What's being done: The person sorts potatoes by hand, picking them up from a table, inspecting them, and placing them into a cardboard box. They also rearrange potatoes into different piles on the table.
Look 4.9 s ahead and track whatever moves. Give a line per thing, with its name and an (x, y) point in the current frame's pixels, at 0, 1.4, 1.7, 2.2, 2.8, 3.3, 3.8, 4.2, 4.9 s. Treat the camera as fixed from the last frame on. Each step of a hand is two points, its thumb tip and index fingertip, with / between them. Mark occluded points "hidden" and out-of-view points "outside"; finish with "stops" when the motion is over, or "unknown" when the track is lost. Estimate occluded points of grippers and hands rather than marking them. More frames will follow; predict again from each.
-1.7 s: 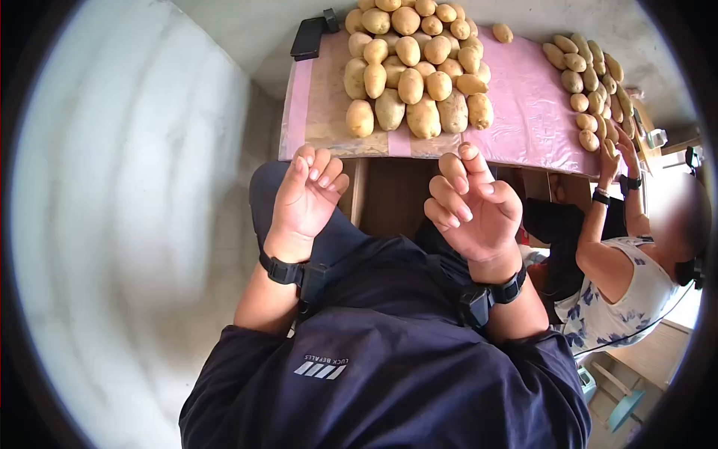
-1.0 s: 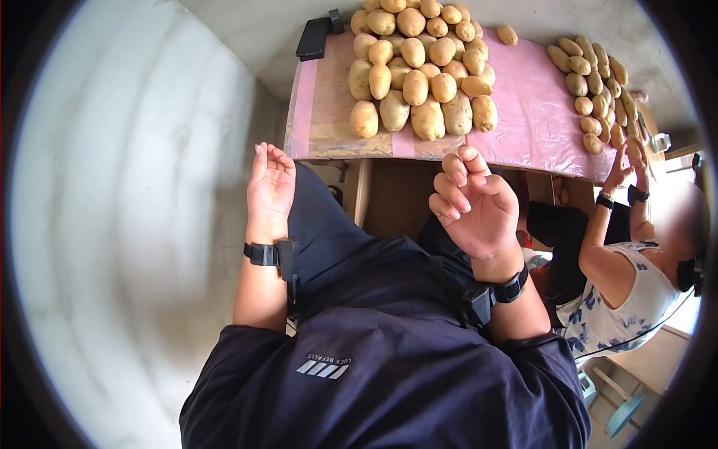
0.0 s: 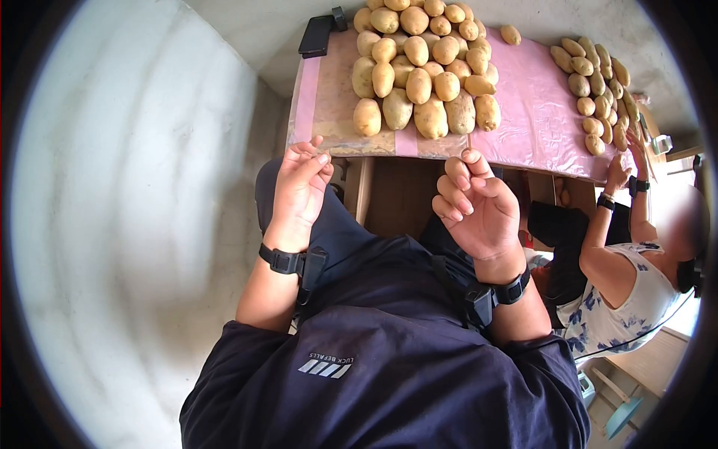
left hand: (321, 157)/(310, 144) (322, 153)/(323, 145) (310, 161)/(318, 161) (278, 153)/(302, 155) (271, 158)/(286, 173) (210, 144)/(211, 139) (220, 138)/(220, 123) (242, 133)/(246, 136) (250, 136)/(256, 137)

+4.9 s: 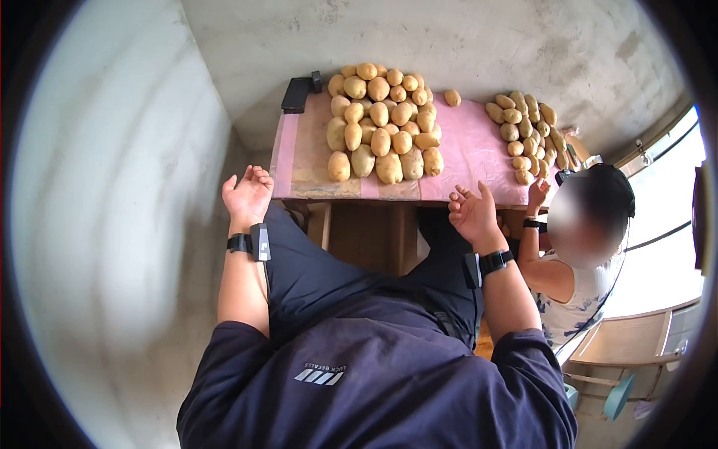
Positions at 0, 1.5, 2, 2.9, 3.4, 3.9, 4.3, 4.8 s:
small tapered potato: (426, 141) (433, 137) (397, 168) (343, 221) (353, 235) (360, 237) (359, 247) (358, 239)
left hand: (244, 169)/(249, 170) (338, 199)/(345, 206) (354, 189)/(379, 206) (342, 209)/(346, 212) (354, 222)/(356, 225) (360, 218)/(366, 226) (362, 230)/(364, 240) (368, 226)/(365, 248)
right hand: (477, 182)/(459, 187) (444, 140)/(437, 150) (420, 168)/(408, 158) (463, 151)/(453, 148) (457, 151)/(447, 147) (452, 151)/(444, 148) (448, 155)/(440, 153) (448, 155)/(440, 154)

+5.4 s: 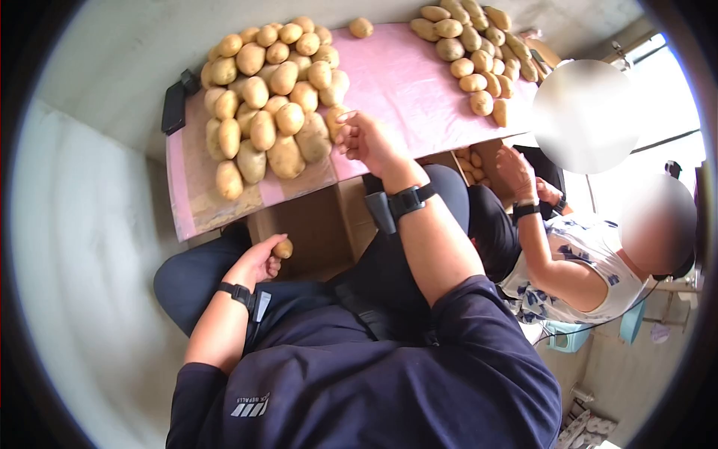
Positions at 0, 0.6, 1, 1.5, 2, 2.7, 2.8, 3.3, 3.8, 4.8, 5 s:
small tapered potato: (283, 248) (293, 260) (297, 261) hidden hidden hidden hidden hidden hidden hidden hidden
left hand: (285, 234)/(278, 253) (297, 245)/(294, 249) (302, 246)/(299, 247) (299, 246)/(302, 243) (304, 239)/(309, 240) (293, 228)/(295, 229) (292, 228)/(293, 229) (290, 220)/(293, 222) (289, 221)/(296, 226) (200, 192)/(208, 195) (200, 191)/(208, 194)
right hand: (348, 117)/(339, 122) (368, 115)/(359, 117) (376, 117)/(369, 117) (373, 115)/(365, 116) (371, 114)/(361, 116) (362, 120)/(354, 123) (361, 121)/(353, 123) (344, 123)/(338, 119) (410, 143)/(406, 136) (437, 108)/(435, 111) (429, 110)/(427, 113)

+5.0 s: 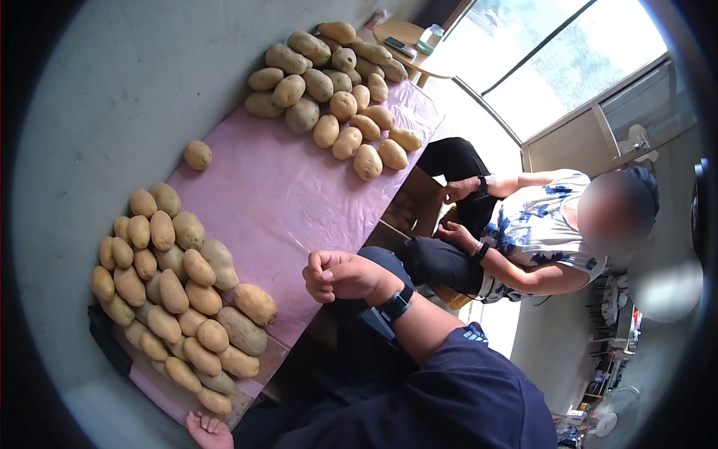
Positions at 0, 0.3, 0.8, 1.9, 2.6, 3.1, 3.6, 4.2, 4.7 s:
small round potato: (213, 336) (213, 336) (213, 336) (257, 382) (275, 380) hidden hidden hidden hidden
oval tan potato: (202, 356) (202, 356) (202, 356) (202, 356) (202, 356) (202, 356) (197, 358) (197, 357) (252, 421)
left hand: (186, 412)/(194, 413) (186, 415)/(193, 413) (189, 415)/(198, 415) (274, 406)/(291, 397) (264, 381)/(271, 376) (258, 387)/(261, 382) (262, 390)/(266, 388) (261, 392)/(266, 389) (256, 411)/(271, 400)
right hand: (325, 275)/(325, 278) (331, 297)/(328, 300) (279, 344)/(274, 335) (270, 411)/(250, 379) (290, 349)/(282, 353) (265, 351)/(261, 350) (211, 388)/(184, 361) (218, 396)/(185, 377) outside/(230, 447)

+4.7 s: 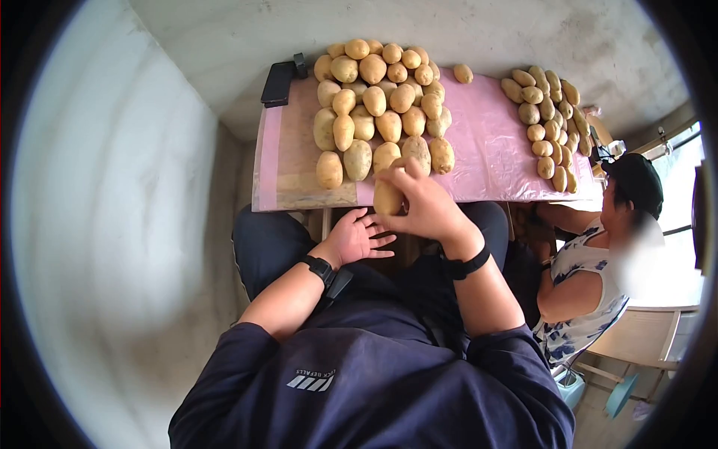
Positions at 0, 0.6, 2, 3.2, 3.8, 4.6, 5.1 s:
oval tan potato: (388, 196) (356, 232) hidden hidden hidden hidden hidden
slim yellow potato: (343, 131) (343, 131) (337, 124) (360, 233) (354, 217) hidden hidden
left hand: (366, 211)/(384, 216) (358, 225)/(359, 226) (348, 219)/(353, 222) (355, 223)/(362, 228) (343, 222)/(350, 223) (350, 227)/(356, 230) (355, 225)/(363, 232)
right hand: (384, 217)/(382, 176) (403, 202)/(394, 198) (335, 145)/(335, 132) (426, 201)/(417, 202) (444, 191)/(446, 180) (444, 164)/(453, 155) (464, 164)/(451, 157)

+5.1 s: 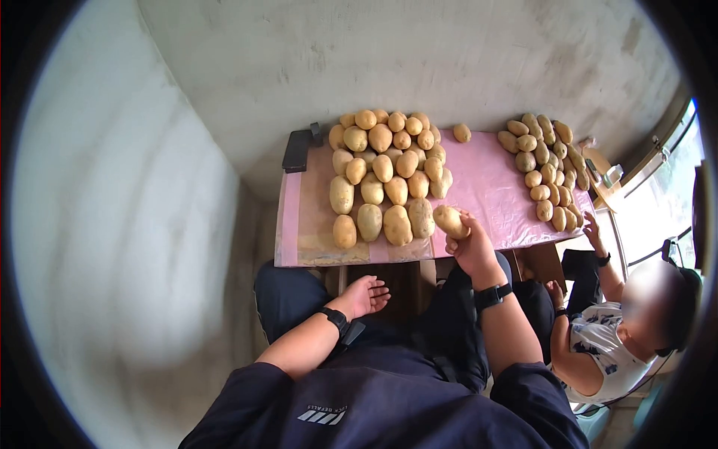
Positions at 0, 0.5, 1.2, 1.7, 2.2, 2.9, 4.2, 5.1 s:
spotted golden potato: (451, 221) (377, 294) hidden hidden hidden hidden hidden hidden
large greyish potato: (421, 218) (421, 218) (421, 218) (417, 219) (430, 226) (386, 302) hidden hidden
large wide yellow potato: (397, 226) (397, 226) (397, 226) (397, 226) (397, 226) (397, 226) (396, 237) (376, 289)
left hand: (374, 278)/(382, 283) (374, 276)/(385, 285) (356, 272)/(363, 275) (362, 274)/(368, 277) (369, 273)/(380, 279) (379, 284)/(388, 290) (364, 271)/(375, 277) (369, 272)/(387, 277)
right hand: (464, 218)/(453, 213) (419, 251)/(413, 250) (434, 249)/(439, 236) (410, 240)/(417, 218) (435, 238)/(436, 218) (403, 260)/(413, 238) (399, 248)/(415, 215) (403, 246)/(397, 252)

